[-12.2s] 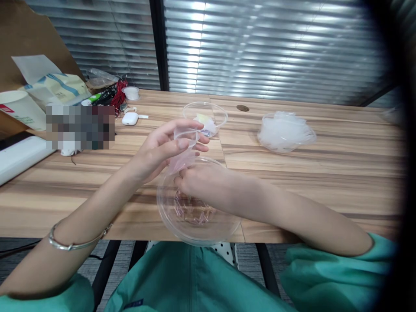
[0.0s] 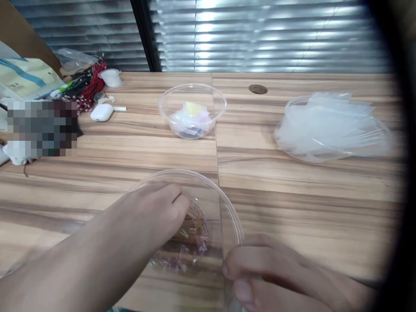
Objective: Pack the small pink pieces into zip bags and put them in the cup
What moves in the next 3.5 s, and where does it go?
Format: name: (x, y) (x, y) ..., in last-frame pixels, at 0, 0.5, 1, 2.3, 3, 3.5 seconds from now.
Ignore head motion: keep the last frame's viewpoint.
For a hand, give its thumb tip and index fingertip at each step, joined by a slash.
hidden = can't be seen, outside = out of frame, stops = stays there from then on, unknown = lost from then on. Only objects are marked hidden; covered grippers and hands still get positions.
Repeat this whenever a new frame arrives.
small clear zip bag: hidden (237, 302) hidden outside outside outside

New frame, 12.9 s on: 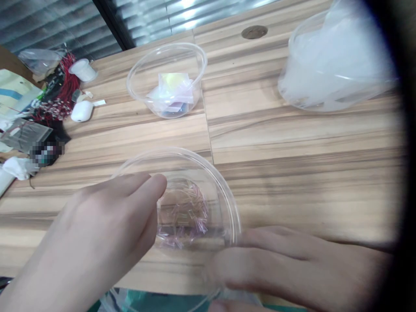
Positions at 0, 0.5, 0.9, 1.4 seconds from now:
left hand: (140, 205)/(159, 200) (159, 197)/(172, 193) (161, 194)/(172, 205) (157, 199)/(185, 191)
right hand: outside/(214, 308) (226, 311)/(212, 309) outside/(213, 306) outside/(211, 308)

